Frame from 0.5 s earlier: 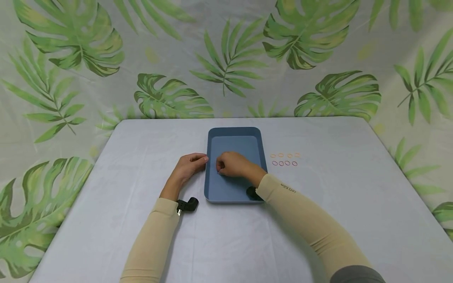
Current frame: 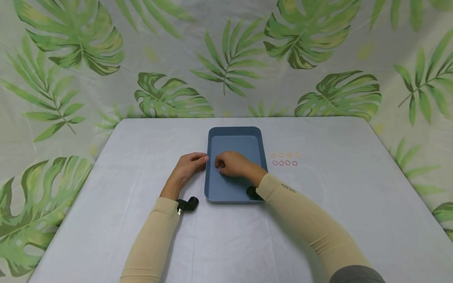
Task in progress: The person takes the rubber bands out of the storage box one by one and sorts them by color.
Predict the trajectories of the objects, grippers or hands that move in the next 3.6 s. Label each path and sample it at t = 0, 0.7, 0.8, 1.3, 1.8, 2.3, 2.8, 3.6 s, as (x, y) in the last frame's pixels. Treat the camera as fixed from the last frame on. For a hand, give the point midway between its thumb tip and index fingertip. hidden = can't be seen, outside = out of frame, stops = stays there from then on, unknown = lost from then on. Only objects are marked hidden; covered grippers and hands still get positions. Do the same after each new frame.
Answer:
small pink rubber band: (218, 169) (220, 169) (219, 168) (228, 162) (258, 158) (303, 162) (308, 161) (302, 163)
right hand: (222, 169) (222, 169) (222, 168) (231, 161) (261, 157) (304, 161) (310, 159) (304, 161)

